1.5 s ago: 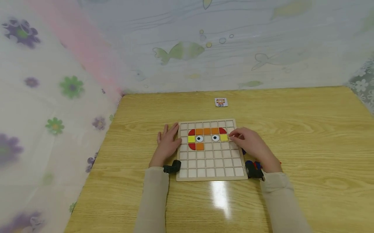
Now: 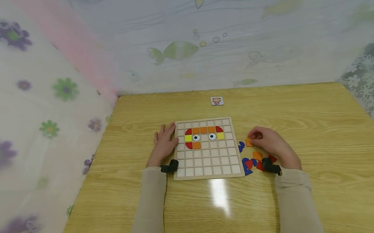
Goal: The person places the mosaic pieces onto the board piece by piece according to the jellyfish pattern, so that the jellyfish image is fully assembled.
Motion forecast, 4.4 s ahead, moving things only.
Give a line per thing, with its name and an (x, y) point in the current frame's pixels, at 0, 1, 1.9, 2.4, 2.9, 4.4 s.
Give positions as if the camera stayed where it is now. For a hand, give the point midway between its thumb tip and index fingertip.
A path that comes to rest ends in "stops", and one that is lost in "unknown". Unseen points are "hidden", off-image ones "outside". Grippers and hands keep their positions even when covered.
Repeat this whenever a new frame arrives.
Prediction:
orange square tile: (249, 142) (240, 133) (215, 139) (205, 145) stops
right hand: (247, 140) (234, 134) (212, 139) (203, 143) (203, 143) (223, 139)

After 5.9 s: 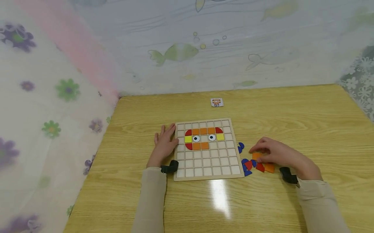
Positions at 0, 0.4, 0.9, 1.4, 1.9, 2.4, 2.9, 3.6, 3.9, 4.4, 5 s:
orange square tile: (257, 157) (257, 150) (259, 147) (250, 143) (233, 144) (218, 143) (214, 145) stops
right hand: (252, 157) (253, 149) (256, 146) (244, 143) (228, 142) (215, 141) (212, 143) (211, 143) (215, 138) (232, 131) (246, 136)

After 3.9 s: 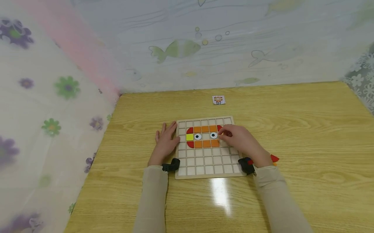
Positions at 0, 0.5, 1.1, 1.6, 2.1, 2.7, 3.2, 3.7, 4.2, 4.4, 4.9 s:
red quarter-circle tile: (275, 158) (275, 158) (275, 158) (275, 158) (273, 159) (269, 157) (267, 151) (264, 150) (265, 147) (259, 143) (237, 140)
right hand: (217, 136) (234, 130) (248, 134) (262, 148) (268, 162) (265, 157) (263, 153) (262, 152) (259, 151) (252, 146) (232, 140)

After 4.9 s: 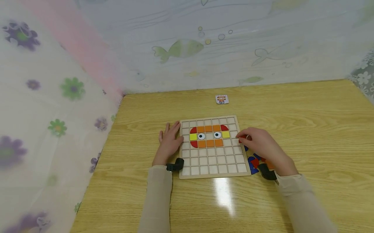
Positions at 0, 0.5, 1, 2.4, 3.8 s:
red quarter-circle tile: (241, 140) (232, 139) (227, 140) stops
right hand: (236, 139) (228, 137) (225, 138) (234, 134) (260, 149)

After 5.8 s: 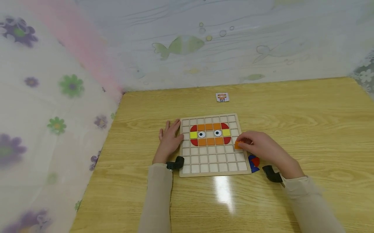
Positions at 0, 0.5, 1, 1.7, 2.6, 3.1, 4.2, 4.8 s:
orange square tile: (238, 145) (224, 146) (213, 148) stops
red quarter-circle tile: (262, 152) (262, 152) (262, 152) (262, 152) (262, 152) (262, 152) (259, 141) (257, 142)
right hand: (235, 145) (221, 144) (212, 147) (210, 148) (238, 137) (252, 143) stops

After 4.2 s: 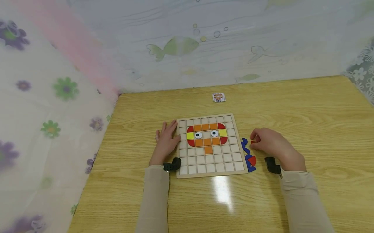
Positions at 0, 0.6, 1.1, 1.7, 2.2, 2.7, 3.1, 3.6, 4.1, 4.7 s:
red quarter-circle tile: (254, 140) (252, 142) (249, 141) (246, 139) (236, 139) (219, 146) (216, 149) stops
right hand: (249, 144) (249, 142) (252, 140) (243, 136) (233, 138) (219, 145) (215, 147) (215, 147) (215, 146) (215, 149)

